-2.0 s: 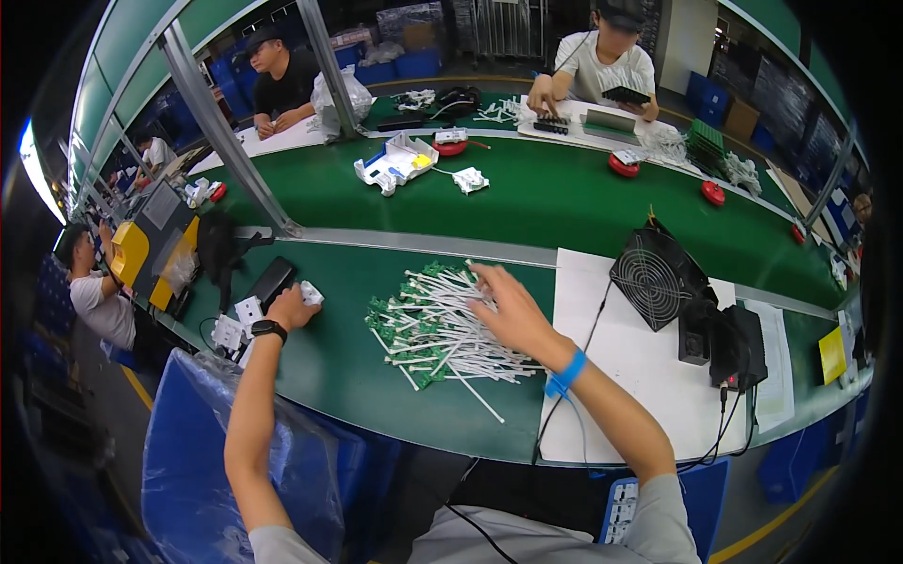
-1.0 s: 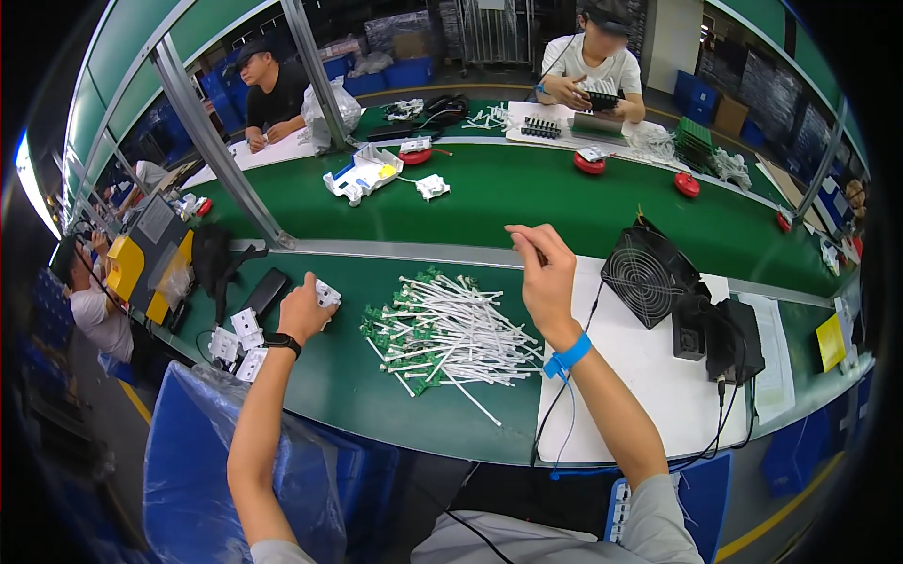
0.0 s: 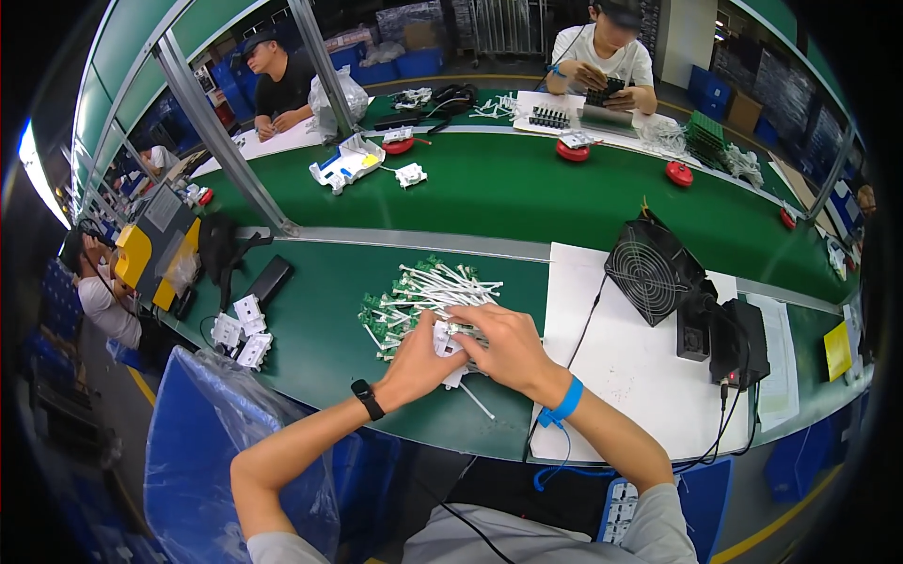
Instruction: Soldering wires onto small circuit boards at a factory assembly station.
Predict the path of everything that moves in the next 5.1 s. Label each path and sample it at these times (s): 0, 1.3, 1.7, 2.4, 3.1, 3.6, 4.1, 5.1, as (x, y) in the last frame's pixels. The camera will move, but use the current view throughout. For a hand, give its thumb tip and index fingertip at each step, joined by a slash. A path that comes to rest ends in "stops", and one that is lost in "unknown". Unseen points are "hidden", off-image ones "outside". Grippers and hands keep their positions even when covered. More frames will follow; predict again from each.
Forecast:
white plastic housing: (449, 347) (447, 343) (445, 341) (449, 340) (458, 361) (459, 363) (460, 365) (539, 297)
small green circuit board with white wire: (457, 330) hidden hidden (460, 334) (471, 356) (472, 361) (473, 364) (555, 296)
left hand: (469, 350)/(439, 326) (465, 351)/(437, 325) (465, 349)/(436, 321) (460, 351)/(441, 322) (476, 377)/(455, 338) (476, 382)/(455, 344) (477, 383)/(457, 347) (553, 302)/(540, 283)
right hand: (457, 336)/(449, 310) (455, 343)/(448, 317) (453, 341)/(444, 312) (459, 343)/(461, 327) (471, 345)/(466, 353) (472, 352)/(464, 360) (470, 356)/(461, 363) (548, 352)/(540, 333)

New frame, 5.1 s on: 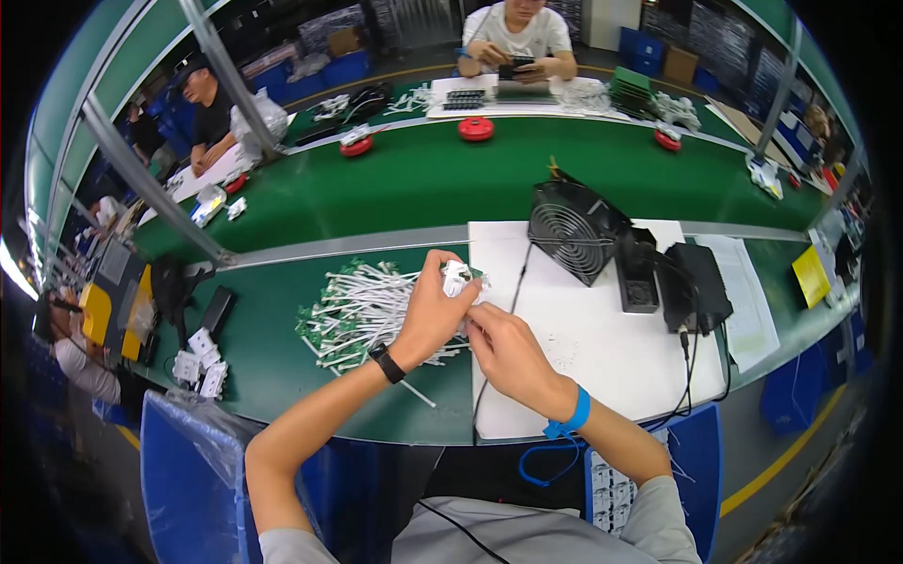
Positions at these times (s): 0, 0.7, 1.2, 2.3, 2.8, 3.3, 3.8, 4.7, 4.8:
white plastic housing: (457, 279) (554, 340) (554, 338) (546, 332) stops
small green circuit board with white wire: (474, 275) (564, 332) stops
black soldering iron: (656, 259) (662, 260) (659, 266) (633, 324) stops
left hand: (472, 281)/(457, 264) (560, 340)/(558, 323) (561, 339)/(560, 312) (533, 356)/(551, 335) stops
right hand: (470, 333)/(460, 315) (650, 259)/(657, 249) (648, 259)/(650, 255) (615, 320)/(624, 323) (610, 326)/(620, 326) (610, 324)/(620, 326) (613, 325)/(618, 327) (617, 319)/(624, 324) (617, 319)/(625, 324)

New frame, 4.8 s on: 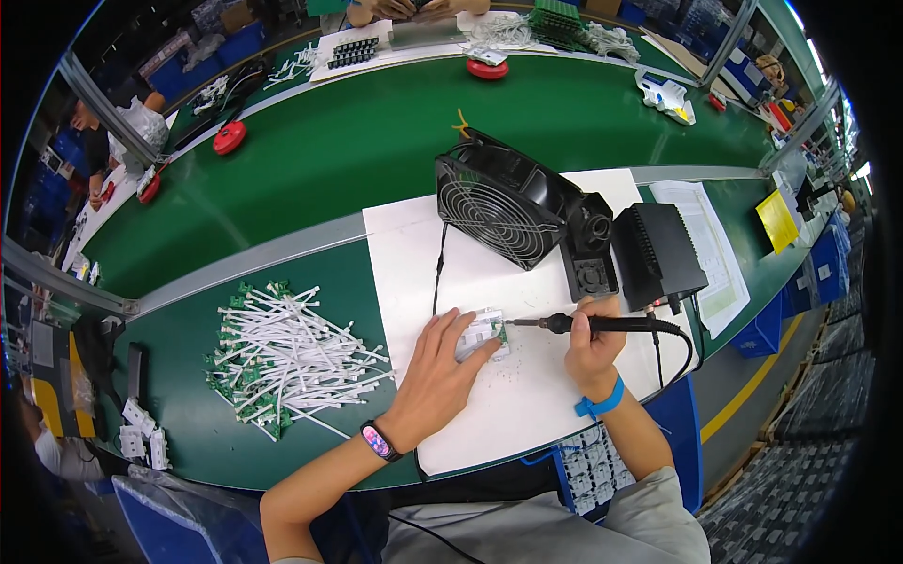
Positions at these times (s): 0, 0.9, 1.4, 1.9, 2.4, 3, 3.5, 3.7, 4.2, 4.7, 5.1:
black soldering iron: (593, 323) (586, 341) (581, 343) (580, 342) (580, 341) (580, 341) (592, 335) (592, 333) (579, 340) (571, 342) (572, 342)
left hand: (470, 367)/(493, 341) (458, 365)/(457, 340) (453, 365)/(451, 345) (454, 364)/(449, 351) (453, 364)/(448, 352) (453, 364)/(448, 352) (460, 368)/(471, 341) (467, 369)/(475, 339) (480, 379)/(483, 342) (496, 378)/(484, 343) (497, 378)/(484, 344)
right hand: (570, 312)/(579, 317) (558, 336)/(567, 333) (549, 340)/(559, 337) (545, 341)/(561, 337) (545, 341)/(561, 337) (544, 340)/(559, 336) (562, 327)/(576, 326) (564, 324)/(578, 322) (552, 328)/(576, 330) (544, 332)/(568, 333) (547, 329)/(570, 335)

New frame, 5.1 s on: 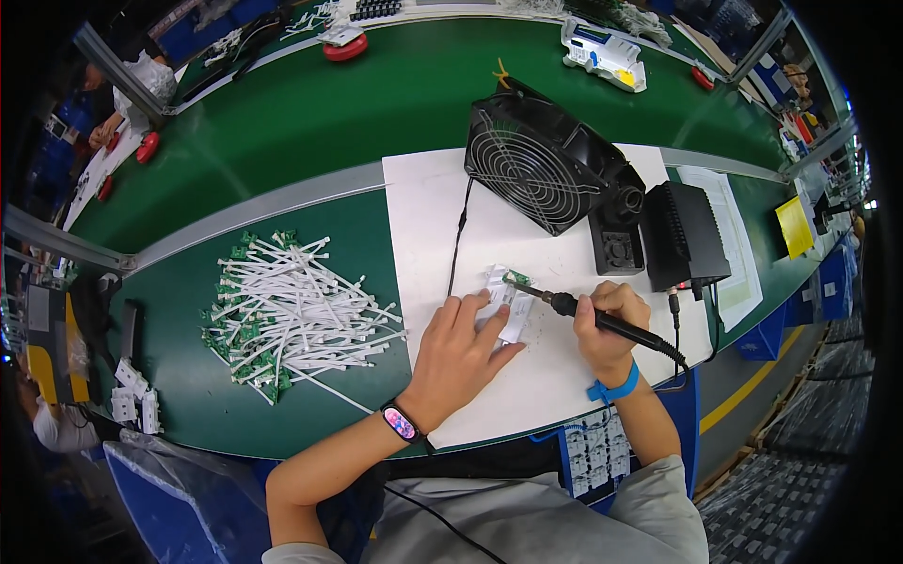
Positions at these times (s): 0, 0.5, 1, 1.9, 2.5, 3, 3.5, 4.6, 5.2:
black soldering iron: (595, 316) (585, 326) (587, 329) (615, 324) (615, 324) (613, 322) (611, 322) (701, 239) (654, 215)
right hand: (571, 300)/(594, 308) (566, 309)/(588, 317) (566, 310)/(590, 319) (605, 307)/(617, 316) (604, 305)/(616, 316) (601, 301)/(614, 314) (601, 301)/(614, 315) (696, 219)/(696, 231) (633, 204)/(641, 197)

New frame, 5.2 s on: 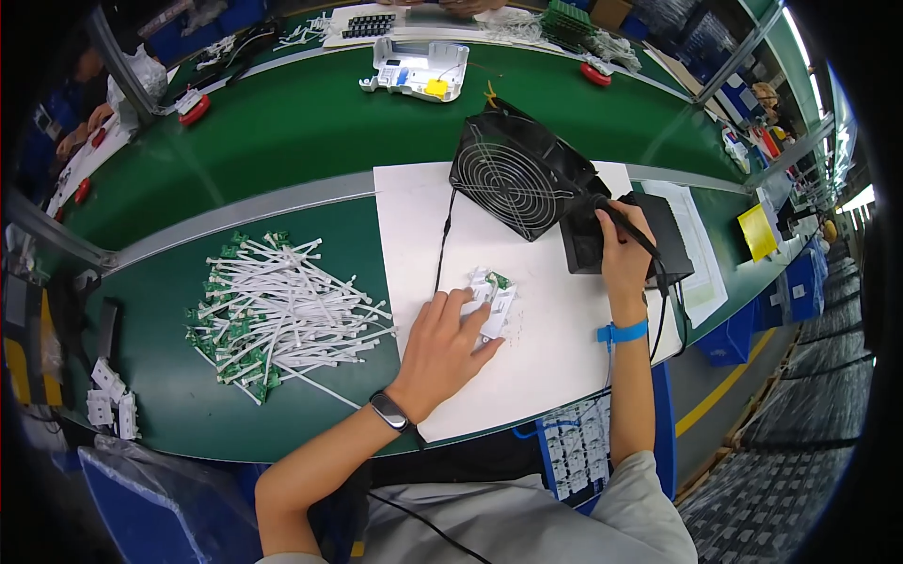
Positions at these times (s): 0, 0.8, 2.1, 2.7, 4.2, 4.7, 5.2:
white plastic housing: (490, 303) (332, 210) (200, 182) (148, 249) (145, 257) stops
small green circuit board with white wire: (498, 281) (336, 183) hidden (157, 257) stops
white plastic housing: (107, 378) (107, 378) (107, 378) (107, 378) (120, 347) (127, 301) (186, 337)
small green circuit board with white wire: hidden hidden hidden hidden hidden (252, 213) (211, 279)
left hand: (493, 342)/(485, 308) (356, 235)/(338, 201) (218, 190)/(200, 180) (161, 242)/(140, 254) (132, 347)/(110, 331) (130, 287)/(120, 273) (171, 301)/(216, 285)
right hand: (601, 212)/(609, 206) (568, 284)/(572, 265) (524, 317)/(518, 316) (517, 322)/(511, 320) (248, 291)/(249, 287) (258, 179)/(252, 174) (217, 283)/(204, 260)

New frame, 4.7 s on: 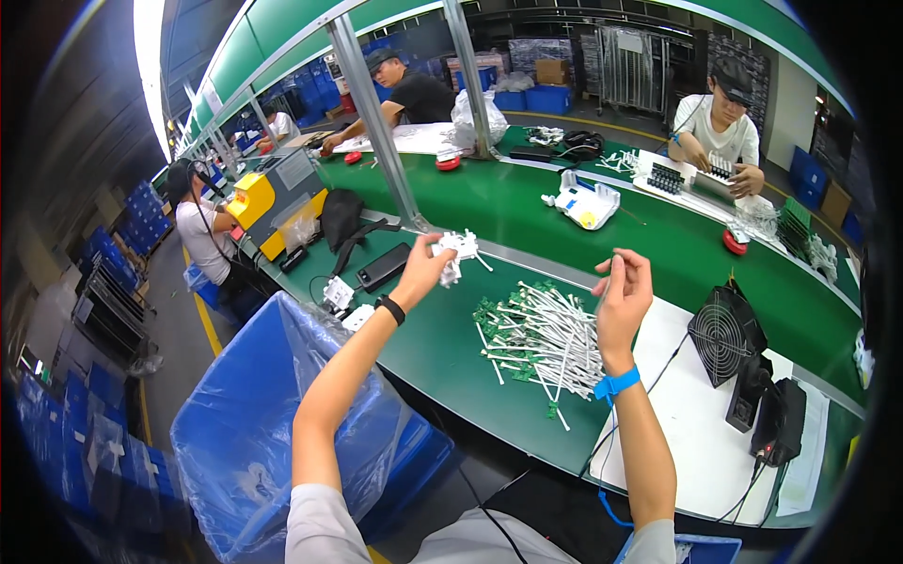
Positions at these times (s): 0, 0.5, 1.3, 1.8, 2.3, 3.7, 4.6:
black soldering iron: (770, 389) (770, 389) (770, 389) (770, 389) (770, 389) (774, 424) (736, 429)
white plastic housing: (449, 259) (500, 310) (515, 324) (508, 321) (536, 305) (678, 405) (669, 411)
small green circuit board with white wire: (600, 275) (550, 292) (531, 305) (523, 303) (549, 296) (682, 407) (676, 416)
left hand: (453, 254)/(442, 239) (497, 284)/(527, 299) (514, 299)/(527, 316) (522, 307)/(522, 315) (540, 285)/(537, 285) (672, 413)/(684, 380) (647, 429)/(671, 419)
right hand: (615, 260)/(610, 255) (552, 296)/(553, 278) (532, 310)/(536, 302) (524, 320)/(525, 298) (554, 322)/(549, 308) (765, 417)/(767, 419) (723, 431)/(727, 440)

